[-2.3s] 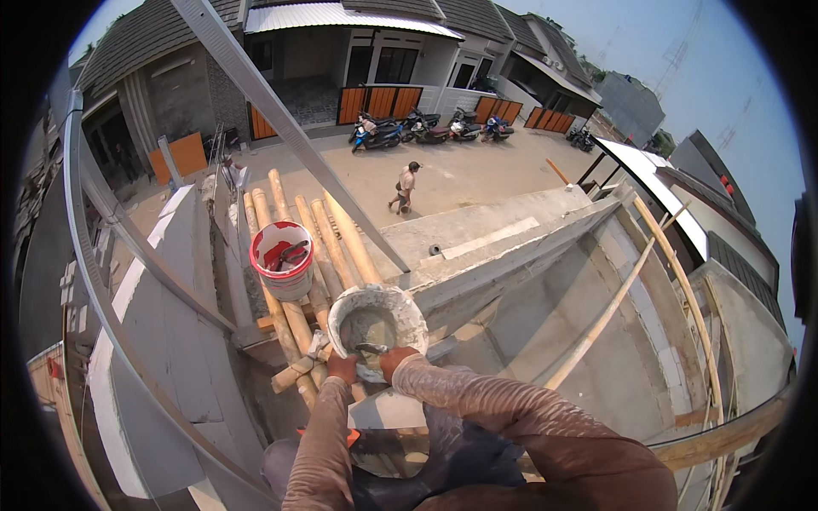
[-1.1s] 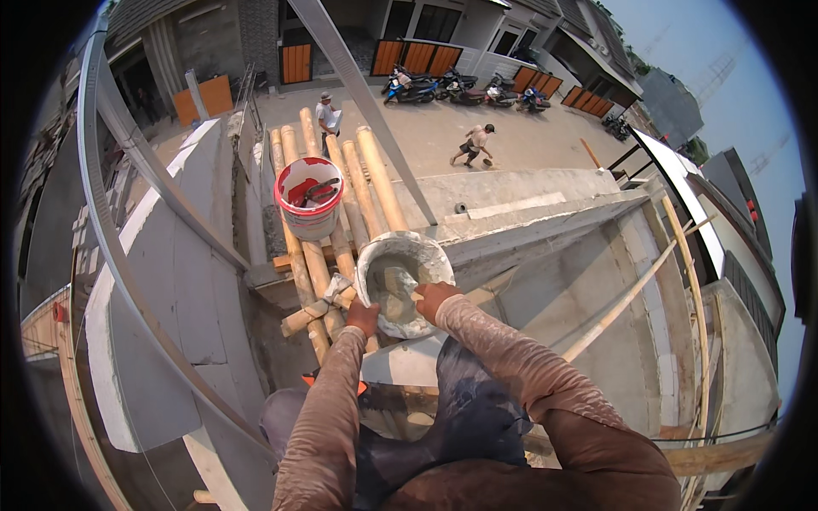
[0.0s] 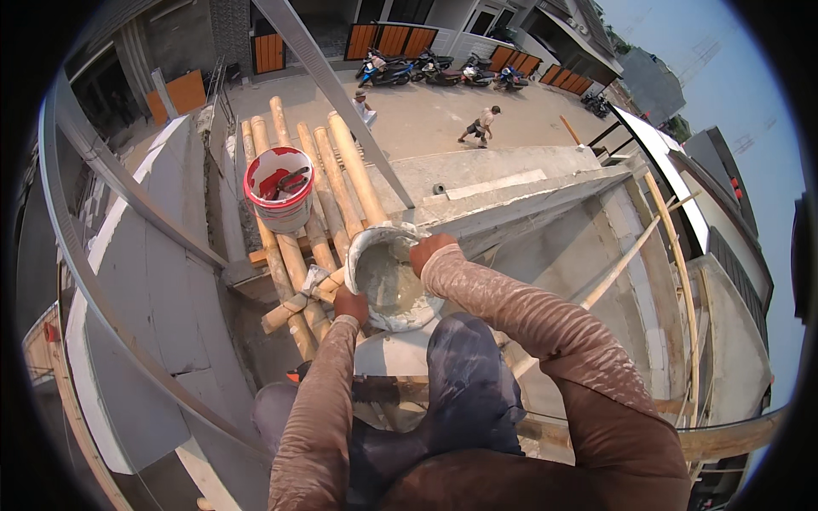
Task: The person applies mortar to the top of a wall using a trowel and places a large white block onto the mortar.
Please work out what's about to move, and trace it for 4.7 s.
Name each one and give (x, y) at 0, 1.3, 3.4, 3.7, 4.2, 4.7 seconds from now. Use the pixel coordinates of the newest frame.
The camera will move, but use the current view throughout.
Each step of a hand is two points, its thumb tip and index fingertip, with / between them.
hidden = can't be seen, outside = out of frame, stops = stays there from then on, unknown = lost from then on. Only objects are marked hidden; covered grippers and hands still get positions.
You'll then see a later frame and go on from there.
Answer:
wooden-handled trowel: (403, 253) (395, 265) (374, 287) (419, 267) (387, 291) (393, 261)
right hand: (425, 270)/(424, 265) (406, 271)/(409, 269) (394, 299)/(399, 297) (423, 284)/(433, 279) (408, 300)/(415, 294) (407, 275)/(413, 270)

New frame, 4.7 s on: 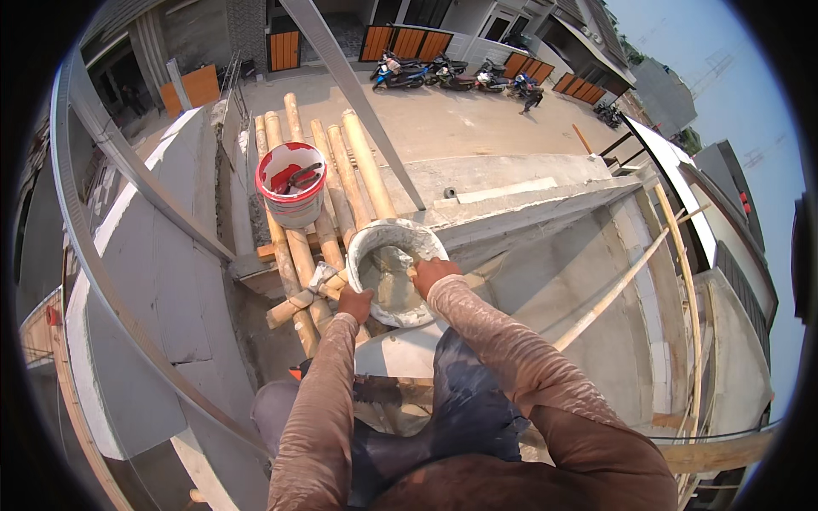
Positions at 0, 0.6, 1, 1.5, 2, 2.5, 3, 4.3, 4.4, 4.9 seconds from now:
wooden-handled trowel: (403, 262) (401, 287) (396, 290) (392, 274) (397, 269) (388, 294) (418, 257) (412, 287) stops
left hand: (370, 290)/(365, 285) (371, 292)/(366, 284) (373, 291)/(366, 285) (371, 290)/(365, 285) (373, 289)/(367, 285) (366, 293)/(360, 288) (386, 287)/(378, 281) (215, 427)/(173, 369) (130, 490)/(95, 443) (162, 485)/(118, 460)
right hand: (416, 277)/(422, 272) (418, 296)/(421, 296) (414, 291)/(418, 288) (413, 282)/(417, 279) (413, 290)/(417, 288) (409, 303)/(412, 300) (431, 276)/(439, 274) (416, 291)/(426, 277) (414, 289)/(424, 276) (412, 283)/(418, 274)

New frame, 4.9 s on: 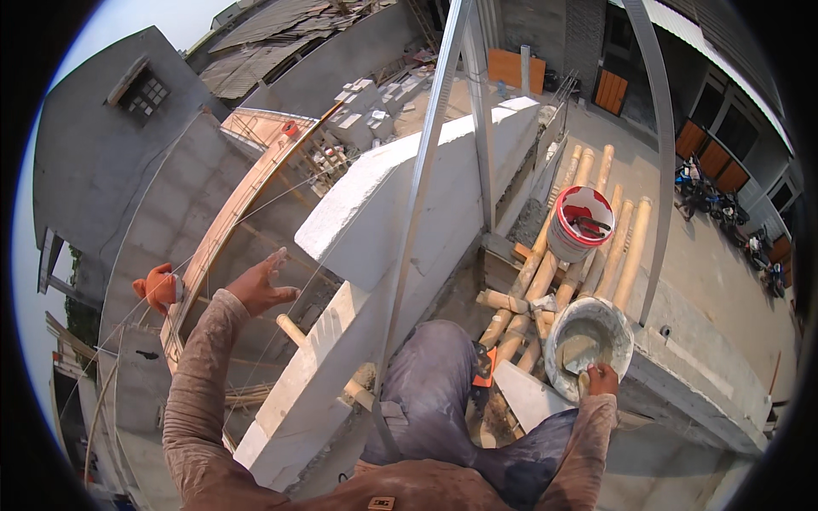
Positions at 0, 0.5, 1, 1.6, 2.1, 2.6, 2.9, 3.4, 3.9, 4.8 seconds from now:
large tapered white block: (358, 217) (366, 214) (369, 211) (383, 211) (330, 235) (204, 330) (155, 371) (129, 429) outside (324, 477)
left hand: (298, 295)/(280, 251) (344, 260)/(306, 200) (380, 218)/(340, 184) (365, 234)/(335, 199) (270, 302)/(259, 260) (151, 405)/(141, 362) (115, 422)/(110, 382) unknown
right hand: (589, 366)/(597, 365) (586, 369)/(595, 368) (592, 371)/(602, 370) (599, 423)/(612, 415) (578, 447)/(595, 432) (558, 469)/(576, 452) (539, 476)/(559, 459) (512, 486)/(532, 469) outside/(261, 505) outside

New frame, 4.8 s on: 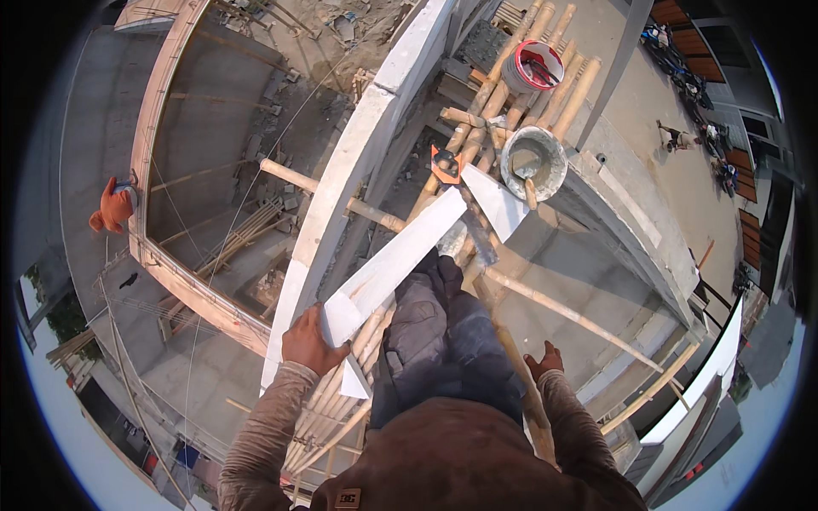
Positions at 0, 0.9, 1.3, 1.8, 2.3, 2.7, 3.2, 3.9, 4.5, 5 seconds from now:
large tapered white block: (387, 271) (349, 347) (351, 380) (373, 411) (363, 411) (380, 375) (391, 350) (390, 346) (386, 338) (378, 327)
left hand: (342, 348)/(317, 307) (371, 401)/(338, 395) (384, 410)/(364, 413) (389, 411)/(400, 414) (400, 397)/(401, 382) (408, 351)/(411, 338) (400, 313)/(402, 302) (403, 312)/(404, 304) (399, 312)/(404, 302) (424, 291)/(433, 288)
right hand: (523, 359)/(548, 342) (561, 305)/(571, 295) (560, 255)/(568, 241) (467, 218)/(467, 193) (350, 348)/(346, 323) (370, 346)/(370, 325) (379, 335)/(374, 328) (382, 334)/(377, 325) (366, 292)/(358, 286) (448, 259)/(442, 233)

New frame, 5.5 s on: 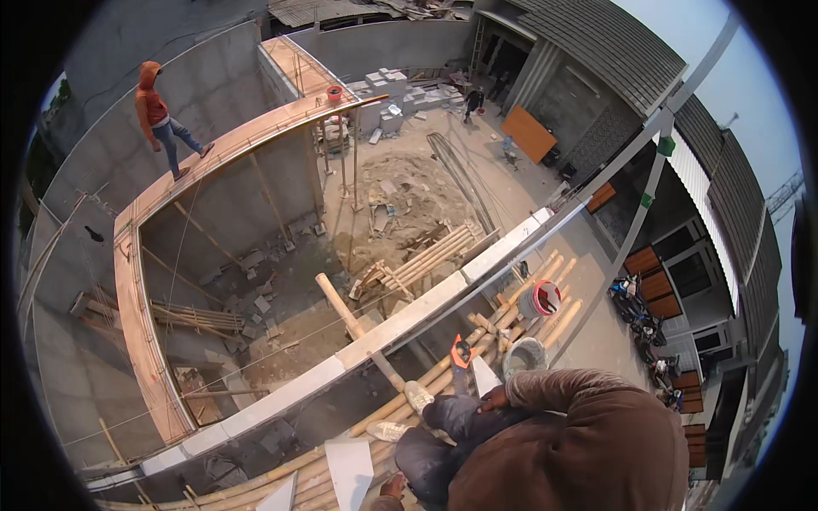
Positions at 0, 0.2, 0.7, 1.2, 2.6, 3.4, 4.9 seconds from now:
left hand: (402, 473)/(401, 475) (368, 466)/(367, 468) (360, 436)/(355, 437) (408, 344)/(395, 341) (453, 272)/(448, 263) (452, 284)/(454, 275) (454, 313)/(455, 306)
right hand: (472, 412)/(479, 407) (473, 419)/(480, 421) (453, 444)/(453, 454) (460, 434)/(458, 439) (506, 324)/(505, 325) (520, 242)/(513, 232) (513, 383)/(517, 384)

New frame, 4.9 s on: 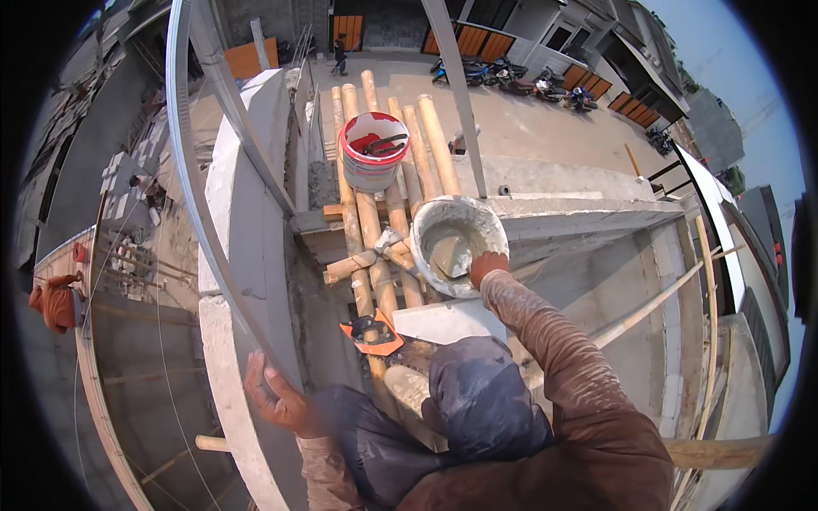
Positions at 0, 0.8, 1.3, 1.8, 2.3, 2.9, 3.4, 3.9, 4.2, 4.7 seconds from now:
white mortar bucket: (459, 245) (454, 244) (461, 249) (446, 252) (435, 267) (341, 378) (331, 495) outside outside outside
wooden-handled trowel: (464, 262) (448, 265) (454, 254) (469, 265) (463, 265) (411, 422) (397, 427) outside outside outside
left hand: (269, 357)/(261, 340) (446, 278)/(440, 266) (453, 281)/(451, 273) (442, 303)/(427, 290) (433, 378)/(411, 354) (415, 467)/(381, 438) outside/(371, 499) outside outside outside
right hand: (476, 270)/(482, 263) (467, 272)/(469, 267) (473, 265)/(474, 263) (484, 276)/(486, 276) (495, 297)/(490, 287) (477, 415)/(464, 386) (480, 426)/(458, 398) outside/(454, 505) outside/(452, 494) outside

